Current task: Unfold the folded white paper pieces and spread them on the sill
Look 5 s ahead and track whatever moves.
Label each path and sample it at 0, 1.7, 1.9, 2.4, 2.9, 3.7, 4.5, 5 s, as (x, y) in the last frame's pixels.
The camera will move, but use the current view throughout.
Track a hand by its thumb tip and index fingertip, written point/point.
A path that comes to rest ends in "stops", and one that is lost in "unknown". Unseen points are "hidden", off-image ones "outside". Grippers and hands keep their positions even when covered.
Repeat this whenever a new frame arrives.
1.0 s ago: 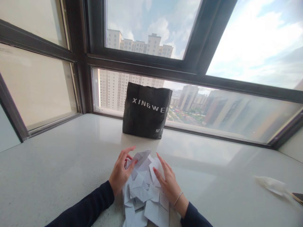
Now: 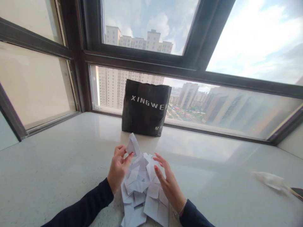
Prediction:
long folded white paper strip: hidden hidden hidden hidden hidden hidden (137, 157) (136, 146)
rectangular folded white paper with flaps: (157, 204) (157, 204) (157, 204) (164, 214) stops
small folded white paper figure: hidden hidden (114, 149) (114, 149) (117, 158) hidden (115, 159) (115, 159)
left hand: (133, 154)/(134, 152) (129, 151)/(124, 146) (130, 157)/(131, 146) (135, 159)/(135, 149) (139, 169)/(135, 154) (129, 161)/(137, 154) (139, 167)/(141, 153) (133, 149)/(132, 149)
right hand: (157, 167)/(156, 156) (161, 162)/(156, 166) (158, 166)/(159, 161) (149, 175)/(150, 162) (154, 170)/(154, 163) (161, 163)/(157, 164) (158, 167)/(153, 168) (167, 162)/(164, 158)

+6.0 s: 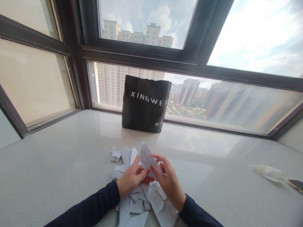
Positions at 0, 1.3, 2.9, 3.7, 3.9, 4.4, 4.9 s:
long folded white paper strip: (148, 159) (156, 151) hidden (150, 157) (151, 156) (144, 161) (143, 164)
long folded white paper strip: (148, 179) (148, 179) (148, 179) (140, 166) (139, 157) hidden hidden
left hand: (152, 171)/(149, 160) (147, 182)/(146, 160) (130, 165)/(132, 169) (139, 164)/(136, 156) (137, 151)/(135, 143) (143, 157)/(142, 150) (136, 160)/(141, 150)
right hand: (154, 167)/(152, 158) (162, 157)/(160, 161) unknown

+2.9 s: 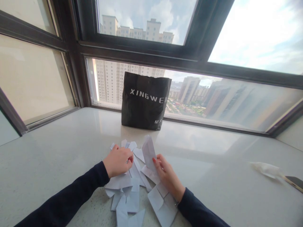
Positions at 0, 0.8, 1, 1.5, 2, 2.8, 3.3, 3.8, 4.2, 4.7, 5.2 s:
long folded white paper strip: hidden (149, 154) (149, 153) (142, 158) (142, 161) (140, 147) (150, 162) (174, 147) (181, 147) stops
long folded white paper strip: (142, 175) (139, 163) (138, 154) hidden hidden hidden hidden hidden hidden hidden hidden
triangular folded white paper: (139, 154) (139, 154) (139, 154) (139, 154) (139, 154) (139, 154) (139, 154) (139, 154) (139, 154) (153, 148) (156, 150)
left hand: (130, 162)/(132, 166) (139, 161)/(135, 153) (137, 149)/(134, 141) (142, 154)/(141, 147) (135, 157)/(140, 148) (131, 146)/(131, 151) (140, 158)/(139, 159) (133, 154)/(139, 151) (128, 151)/(132, 148) (137, 161)/(132, 145) (128, 159)/(135, 153)

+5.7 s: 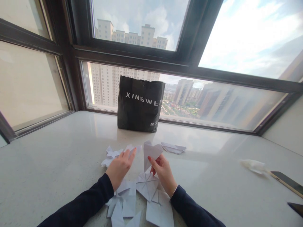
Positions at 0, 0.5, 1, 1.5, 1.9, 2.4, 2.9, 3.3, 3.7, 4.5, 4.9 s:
triangular folded white paper: (152, 153) (157, 151) (153, 154) (148, 155) (146, 155) (150, 153) (162, 145) (159, 147) (160, 146) (146, 157) (146, 156)
triangular folded white paper: (134, 151) (140, 149) (140, 154) hidden hidden hidden hidden hidden hidden hidden hidden
triangular folded white paper: (123, 188) (123, 188) (123, 188) (123, 188) (123, 188) (123, 188) (123, 188) (116, 190) (133, 154) (136, 150) hidden
left hand: (124, 161)/(135, 150) (139, 158)/(138, 156) (147, 173)/(146, 163) (150, 179)/(151, 170) (150, 174)/(151, 169) (145, 168)/(143, 152) (129, 159)/(136, 157) (114, 191)/(124, 183) (133, 149)/(127, 147) (140, 161)/(135, 145) (143, 164)/(144, 156)
right hand: (148, 157)/(149, 156) (152, 157)/(156, 153) (149, 159)/(155, 156) (147, 162)/(154, 147) (147, 162)/(156, 144) (148, 159)/(146, 162) (159, 152)/(157, 154) (156, 153)/(154, 154) (157, 154)/(154, 156) (144, 163)/(144, 169) (143, 163)/(142, 168)

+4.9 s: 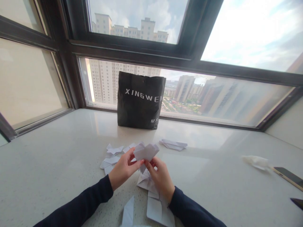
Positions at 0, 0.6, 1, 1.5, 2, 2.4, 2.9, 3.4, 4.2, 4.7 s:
triangular folded white paper: (146, 153) (148, 156) (142, 161) (173, 153) (176, 156) (179, 155) stops
square folded white paper with diagonal creases: (146, 180) (146, 180) (146, 180) (146, 180) (146, 180) (146, 180) (146, 162) (151, 152) (151, 147) (140, 150)
square folded white paper with diagonal creases: (129, 149) (129, 149) (129, 149) (129, 149) (129, 149) (129, 149) (129, 149) (136, 151) (134, 148) hidden
left hand: (144, 161)/(144, 153) (149, 166)/(147, 155) (150, 174)/(148, 180) (147, 165)/(145, 190) (145, 163)/(139, 184) (144, 163)/(136, 183) (140, 156)/(143, 165) (135, 156)/(138, 154) (129, 144)/(134, 149) (137, 154)/(130, 139)
right hand: (144, 160)/(142, 165) (149, 157)/(150, 160) (145, 163)/(145, 161) (171, 150)/(169, 152) (179, 153)/(183, 152) (178, 146)/(178, 144) (151, 158)/(155, 160) (160, 153)/(159, 155) (164, 161)/(157, 151) (154, 168)/(144, 152)

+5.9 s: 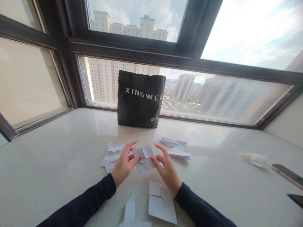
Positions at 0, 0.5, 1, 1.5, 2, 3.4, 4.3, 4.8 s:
square folded white paper with diagonal creases: (144, 159) (143, 161) (140, 158) (135, 152) (135, 155) hidden hidden hidden
rectangular folded white paper with flaps: (162, 202) (162, 202) (162, 202) (162, 202) (157, 192) (147, 162) (139, 155) (138, 155)
left hand: (142, 155)/(137, 143) (148, 165)/(150, 155) (142, 156)/(144, 152) (140, 154)/(139, 148) (140, 155)/(139, 151) (150, 169)/(139, 144) (140, 157)/(144, 150) (140, 157)/(143, 150)
right hand: (153, 157)/(155, 146) (152, 158)/(154, 146) (152, 157)/(155, 151) (163, 202)/(161, 187) (158, 190)/(166, 183) (148, 166)/(147, 168) (151, 160)/(155, 158) outside/(133, 203)

